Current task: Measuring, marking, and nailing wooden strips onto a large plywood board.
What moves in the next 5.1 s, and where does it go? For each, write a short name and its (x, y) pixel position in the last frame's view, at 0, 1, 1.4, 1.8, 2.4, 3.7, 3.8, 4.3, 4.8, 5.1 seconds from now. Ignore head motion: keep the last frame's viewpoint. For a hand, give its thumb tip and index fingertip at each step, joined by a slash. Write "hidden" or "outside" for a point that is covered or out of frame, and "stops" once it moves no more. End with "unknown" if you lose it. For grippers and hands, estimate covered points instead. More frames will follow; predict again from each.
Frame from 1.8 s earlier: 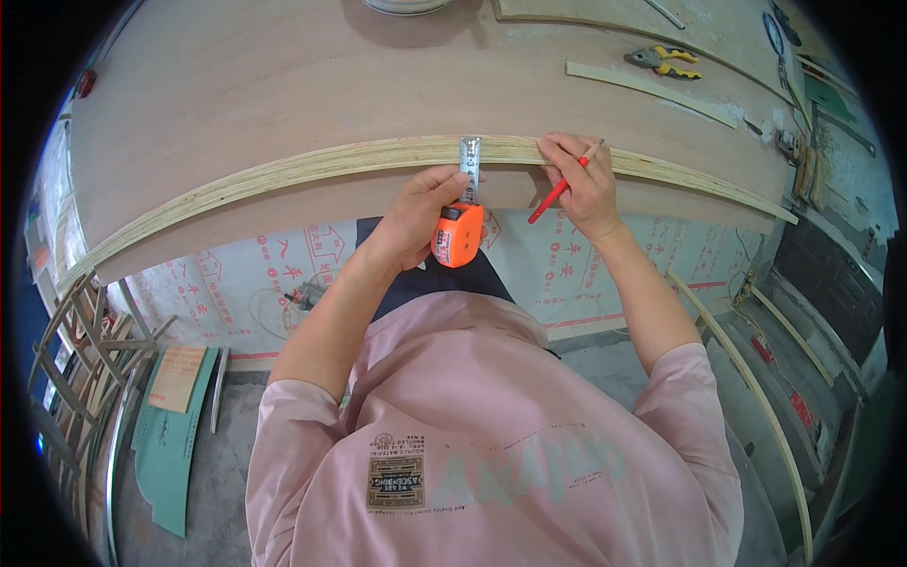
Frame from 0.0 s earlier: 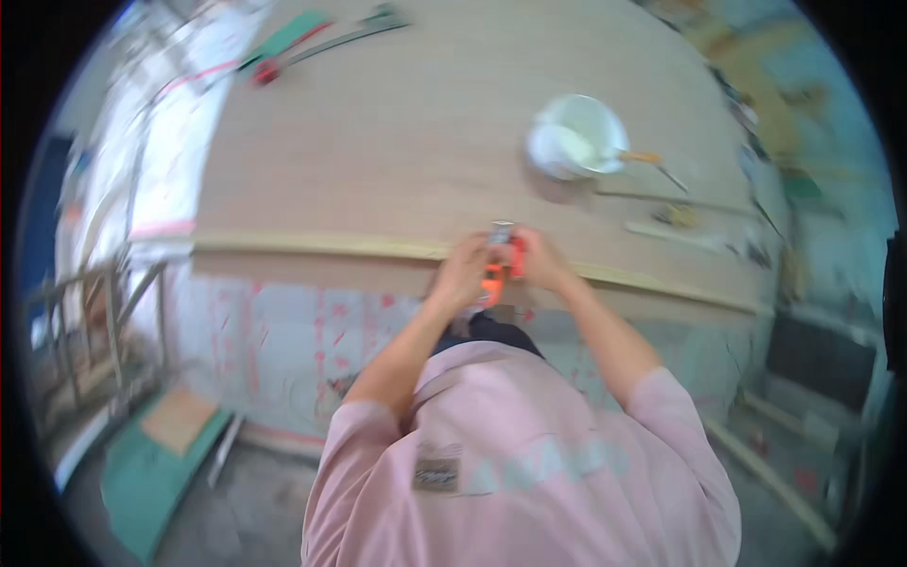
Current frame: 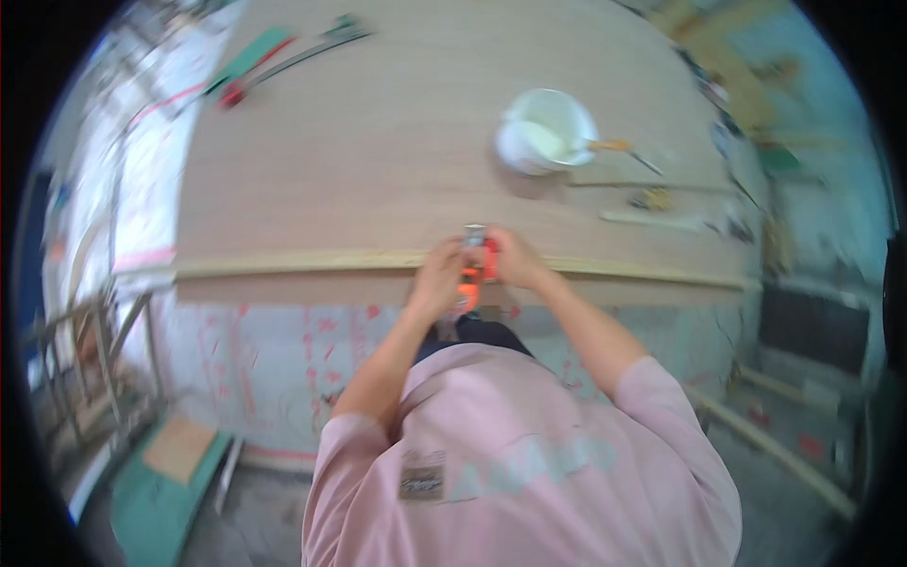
orange tape measure: (468, 289) (471, 272) (491, 281) (486, 300) (448, 301) hidden hidden hidden hidden hidden
red carpenter pencil: (490, 258) (555, 263) (538, 258) (538, 286) (542, 274) (616, 239) (619, 238) (573, 258) (561, 270) (563, 269)
bundle of long plywood strips: (453, 261) (512, 245) (522, 251) (518, 267) (527, 265) (525, 267) (527, 268) (515, 274) stops
short thin wooden strip: (655, 221) (655, 221) (655, 221) (655, 221) (655, 221) (655, 221) (661, 226) (621, 249) (608, 267) (611, 266)
left hand: (466, 252)/(474, 248) (469, 231)/(482, 249) (505, 260)/(491, 244) (494, 276)/(490, 244) (472, 277)/(464, 246) (423, 262)/(420, 258) (422, 264)/(421, 260) (424, 275)/(420, 263) stops
right hand: (474, 250)/(476, 252) (544, 261)/(549, 232) (540, 262)/(545, 245) (541, 272)/(541, 261) (540, 285)/(539, 259) (610, 235)/(612, 220) (619, 228)/(619, 215) (568, 251)/(567, 247) (555, 263)/(551, 262) (559, 261)/(552, 258)

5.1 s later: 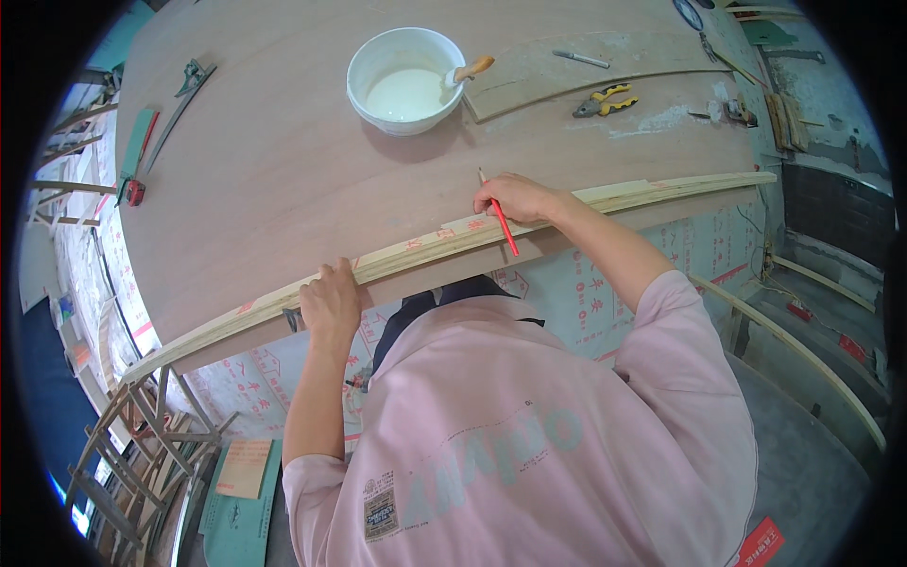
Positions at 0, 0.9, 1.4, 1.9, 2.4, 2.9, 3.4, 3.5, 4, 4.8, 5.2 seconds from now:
orange tape measure: hidden (398, 365) (364, 404) (365, 349) (382, 332) (389, 343) (389, 366) (385, 406) (392, 329) (397, 326) (395, 364)
red carpenter pencil: (500, 218) (419, 328) hidden hidden hidden (311, 79) (315, 115) (307, 115) (342, 185) (338, 157) (337, 143)
bundle of long plywood strips: (439, 245) (365, 261) stops
short thin wooden strip: (560, 198) (538, 200) (538, 200) hidden hidden hidden hidden hidden hidden hidden hidden
left hand: (344, 285)/(339, 275) (403, 323)/(354, 273) (359, 376)/(358, 365) (347, 314)/(360, 319) (361, 300)/(373, 304) (368, 307)/(379, 308) (370, 337)/(380, 332) (375, 375)/(385, 370) (364, 300)/(379, 301) (370, 290)/(386, 290) (377, 327)/(393, 323)
right hand: (492, 212)/(484, 210) (392, 330)/(384, 326) (291, 154)/(290, 151) (316, 251)/(323, 264) (333, 199)/(337, 207) (309, 107)/(312, 110) (306, 140)/(309, 145) (302, 131)/(305, 136) (324, 196)/(329, 205) (344, 212)/(348, 220) (326, 161)/(329, 169)

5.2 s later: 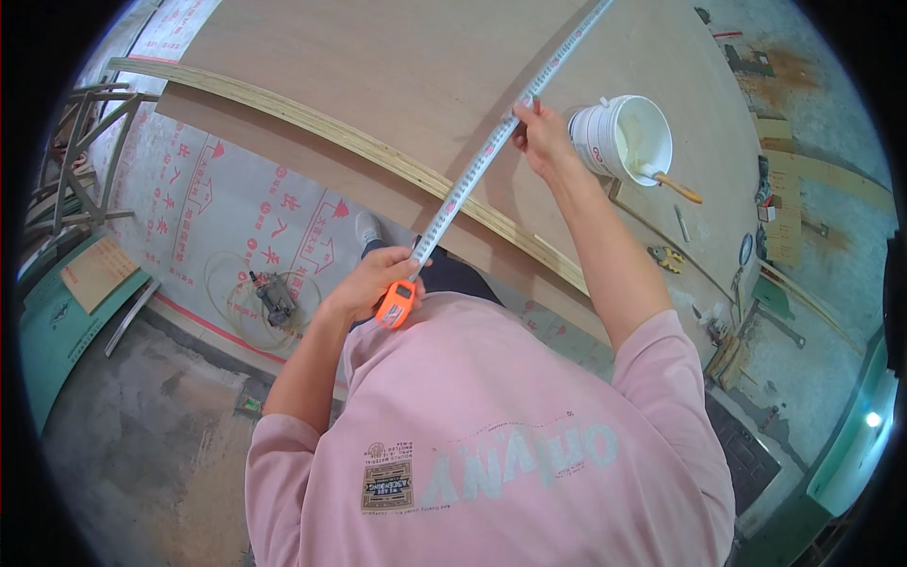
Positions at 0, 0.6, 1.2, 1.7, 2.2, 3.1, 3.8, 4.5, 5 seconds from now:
orange tape measure: (397, 303) (425, 276) (429, 267) (428, 291) (449, 266) (442, 274) (450, 263) stops
red carpenter pencil: (536, 106) (504, 247) (512, 214) (501, 192) (503, 193) (502, 204) (498, 208) (523, 192) (499, 207)
left hand: (418, 258)/(426, 267) (445, 231)/(452, 243) (450, 223)/(458, 234) (449, 247)/(455, 256) (465, 224)/(468, 236) (461, 238)/(466, 240) (459, 225)/(461, 230) stops
right hand: (511, 104)/(506, 112) (494, 235)/(500, 212) (482, 200)/(482, 192) (481, 175)/(473, 186) (484, 173)/(479, 187) (477, 191)/(474, 195) (473, 198)/(476, 195) (491, 178)/(487, 185) (480, 189)/(478, 191)

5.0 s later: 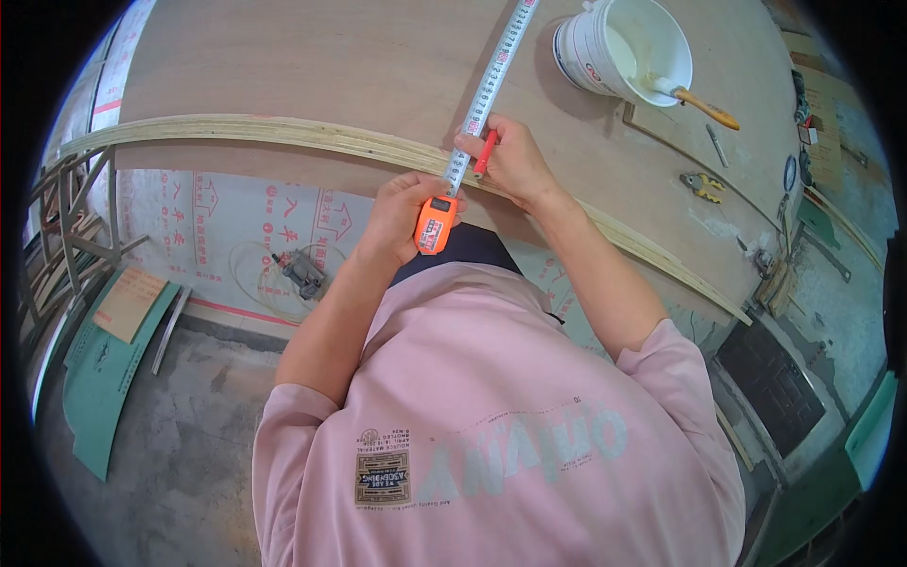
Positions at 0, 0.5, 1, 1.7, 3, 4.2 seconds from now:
red carpenter pencil: (486, 153) (504, 145) (499, 152) (496, 157) (497, 157) (471, 139)
right hand: (457, 138)/(458, 139) (466, 127)/(462, 136) (465, 132)/(462, 137) (464, 136)/(464, 144) (464, 134)/(465, 143) (460, 115)/(458, 119)

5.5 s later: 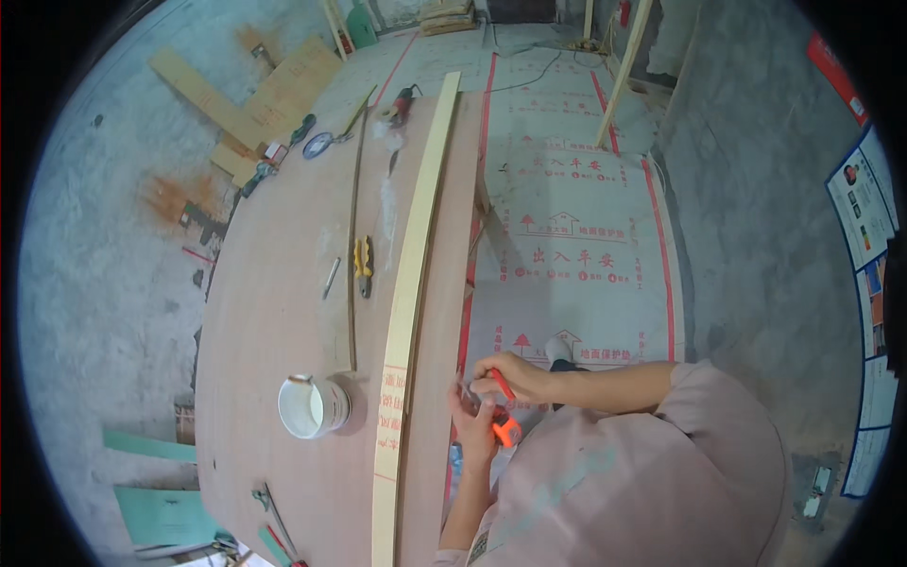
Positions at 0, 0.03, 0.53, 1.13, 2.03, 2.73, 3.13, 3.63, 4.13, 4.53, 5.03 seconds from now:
orange tape measure: (506, 431) (512, 418) (597, 287) (580, 168) (554, 71) (442, 16) (393, 21) (342, 49) (294, 84) (261, 112) (232, 157)
red carpenter pencil: (502, 383) (511, 376) hidden hidden hidden (440, 13) (392, 16) (337, 46) hidden hidden hidden
bundle of long plywood strips: (397, 369) (397, 369) (397, 369) (393, 317) (469, 129) (446, 61) (411, 60) (375, 73) (337, 100) (307, 120) (279, 154)
left hand: (488, 401)/(461, 381) (495, 385)/(466, 367) (495, 240)/(468, 226) (426, 274)/(403, 269) (475, 75)/(488, 95) (446, 46)/(462, 54) (438, 51)/(446, 57) (411, 58)/(418, 59) (380, 73)/(386, 74) (358, 77)/(360, 82) (319, 108)/(323, 108)
right hand: (469, 390)/(472, 395) (480, 379)/(480, 384) (587, 276)/(582, 279) (628, 267)/(626, 273) (546, 69)/(546, 71) (432, 13)/(431, 20) (384, 18)/(382, 24) (331, 51)/(334, 55) (284, 87)/(288, 91) (251, 116)/(257, 121) (225, 162)/(232, 167)

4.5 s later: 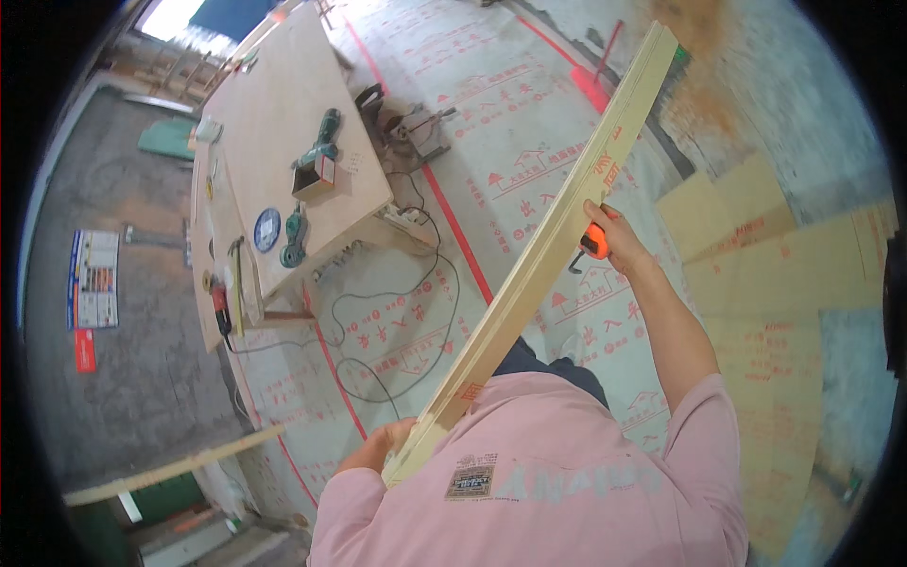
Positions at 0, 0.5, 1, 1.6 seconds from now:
orange tape measure: (595, 241) (539, 106) outside hidden
bundle of long plywood strips: (510, 315) (495, 159) (431, 2) outside
left hand: (428, 441)/(435, 434) (486, 349)/(496, 357) (473, 134)/(464, 141) outside
right hand: (585, 200)/(575, 210) (513, 82)/(516, 99) outside (451, 56)/(448, 62)

